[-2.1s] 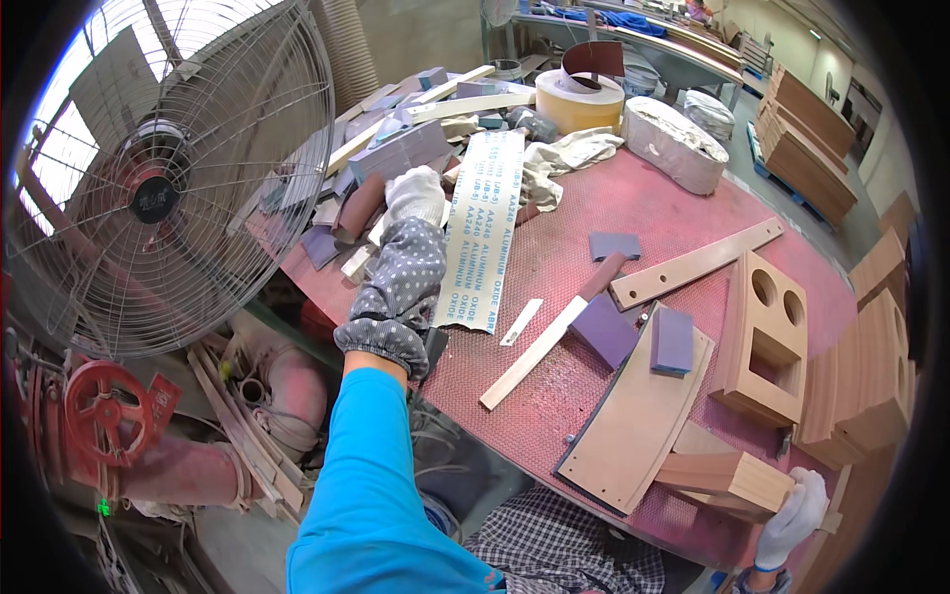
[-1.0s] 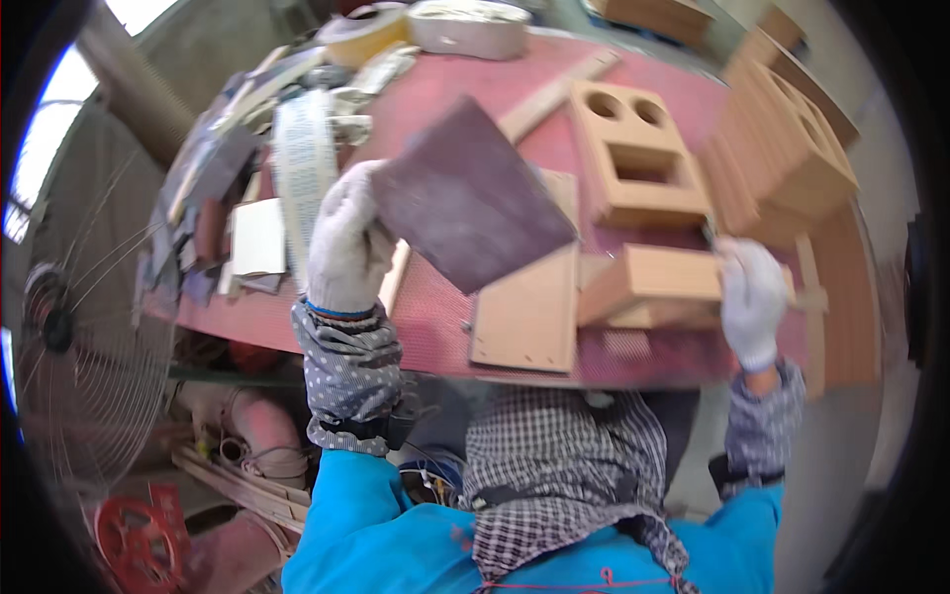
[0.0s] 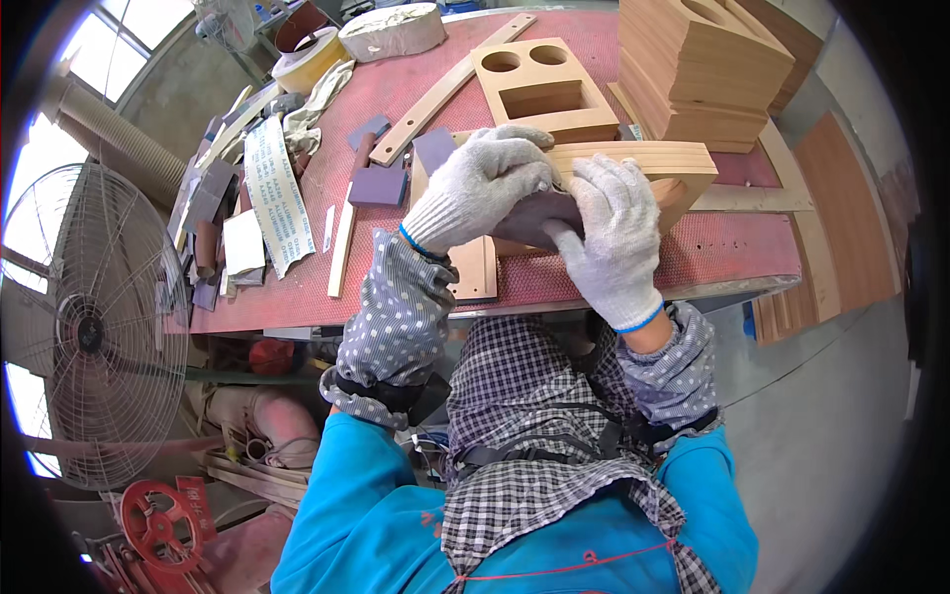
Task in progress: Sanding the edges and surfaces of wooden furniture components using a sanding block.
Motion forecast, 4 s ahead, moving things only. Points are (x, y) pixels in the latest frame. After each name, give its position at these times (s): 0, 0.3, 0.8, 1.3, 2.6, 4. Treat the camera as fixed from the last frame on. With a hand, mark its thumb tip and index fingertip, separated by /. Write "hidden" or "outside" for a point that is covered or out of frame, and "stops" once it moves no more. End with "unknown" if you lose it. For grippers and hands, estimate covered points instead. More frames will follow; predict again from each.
purple-brown sandpaper pad: (537, 220) (583, 219) (564, 191) (540, 167) (558, 247) (522, 244)
stack of curved wooden panels with cutouts: (631, 181) (632, 162) (638, 170) (609, 178) (593, 186) (596, 184)
left hand: (538, 179)/(546, 177) (557, 221)/(547, 170) (558, 190)/(545, 165) (545, 149)/(540, 131) (553, 160)/(544, 129) (547, 176)/(534, 139)
right hand: (559, 227)/(573, 179) (601, 217)/(616, 189) (583, 186)/(606, 169) (514, 221)/(575, 158) (572, 263)/(585, 218) (511, 266)/(532, 212)

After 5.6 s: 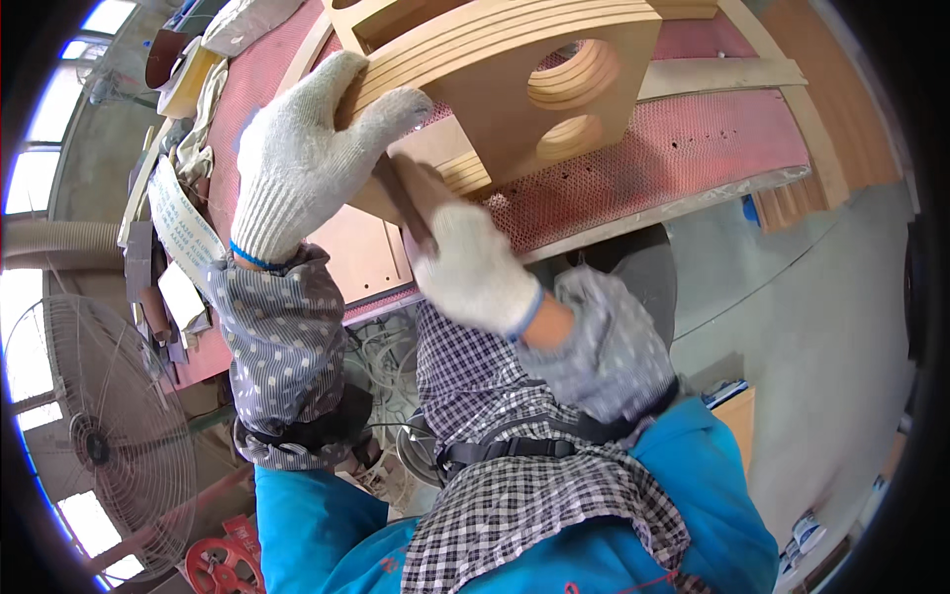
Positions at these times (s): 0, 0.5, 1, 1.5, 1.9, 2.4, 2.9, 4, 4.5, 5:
purple-brown sandpaper pad: (405, 200) (401, 172) (436, 199) (446, 187) (459, 156) (464, 165) (466, 155) (383, 161) (408, 197) (403, 186)
stack of curved wooden panels with cutouts: (497, 101) (505, 98) (500, 108) (489, 114) (457, 131) (467, 130) (471, 125) (498, 100) (501, 96) (505, 103)
left hand: (409, 101)/(369, 75) (417, 94)/(377, 69) (422, 92)/(376, 68) (454, 92)/(388, 85) (455, 93)/(381, 95) (474, 86)/(401, 92) (455, 92)/(379, 89) (415, 86)/(383, 65) (409, 87)/(374, 69) (410, 105)/(377, 80)
right hand: (418, 231)/(405, 161) (404, 219)/(404, 183) (420, 202)/(410, 161) (419, 219)/(428, 135) (446, 182)/(445, 170) (451, 187)/(452, 162) (438, 187)/(435, 161) (414, 205)/(398, 130) (425, 218)/(417, 146) (420, 219)/(405, 146)

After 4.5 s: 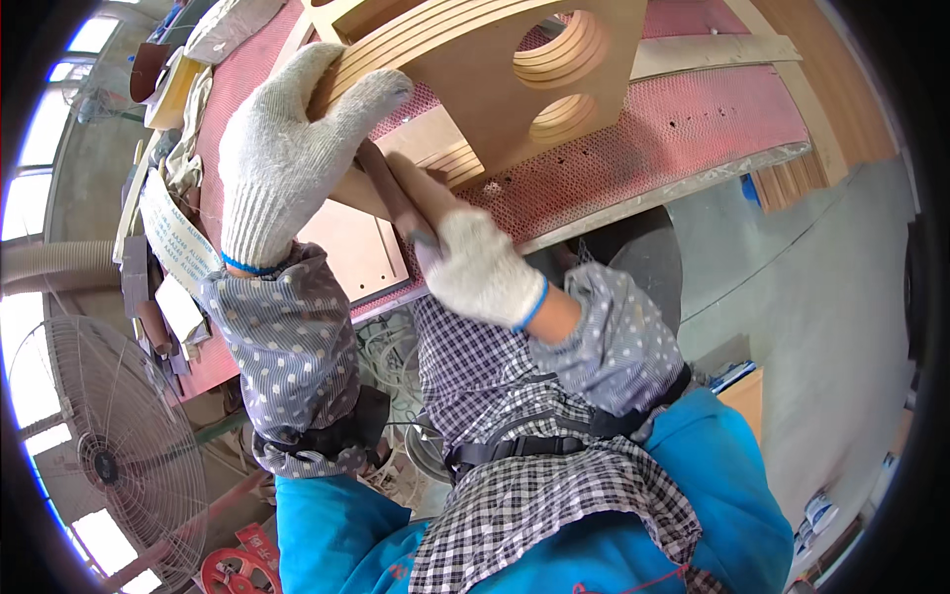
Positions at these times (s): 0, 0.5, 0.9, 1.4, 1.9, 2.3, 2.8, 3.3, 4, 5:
purple-brown sandpaper pad: (395, 196) (387, 188) (365, 204) (362, 186) (382, 196) (391, 213) (377, 172) (419, 246) (685, 146) (668, 115)
stack of curved wooden panels with cutouts: (482, 86) (486, 93) (485, 94) (490, 97) (487, 97) (498, 96) (486, 92) (479, 98) (465, 97) (441, 76)
left hand: (386, 84)/(352, 69) (388, 102)/(355, 80) (328, 67)/(347, 67) (334, 63)/(354, 59) (340, 63)/(361, 55) (341, 69)/(356, 59) (340, 68)/(352, 63) (346, 62)/(354, 59) (368, 83)/(338, 58) (326, 144)/(305, 125)
right hand: (413, 216)/(400, 144) (410, 217)/(389, 144) (393, 247)/(401, 221) (399, 241)/(400, 187) (406, 218)/(386, 144) (422, 248)/(401, 153) (414, 221)/(398, 146) (464, 278)/(433, 210) (708, 149)/(706, 128) (654, 181)/(675, 129)

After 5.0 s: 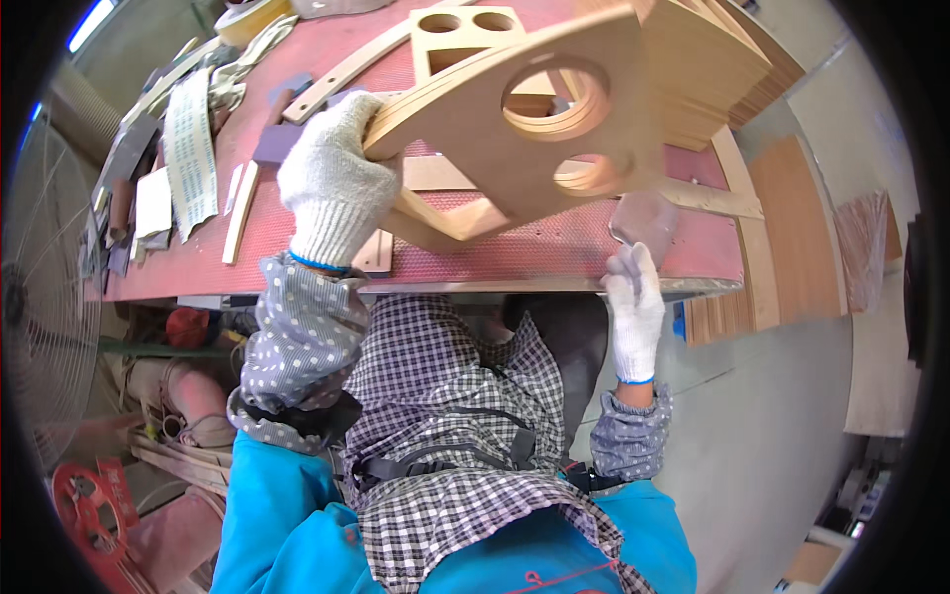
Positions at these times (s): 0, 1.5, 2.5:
purple-brown sandpaper pad: (644, 224) hidden (611, 268)
stack of curved wooden panels with cutouts: (505, 137) (575, 177) (562, 192)
left hand: (396, 136)/(390, 113) (493, 219)/(447, 171) (574, 174)/(530, 92)
right hand: (609, 279)/(638, 247) (577, 241)/(579, 247) (571, 238)/(571, 238)

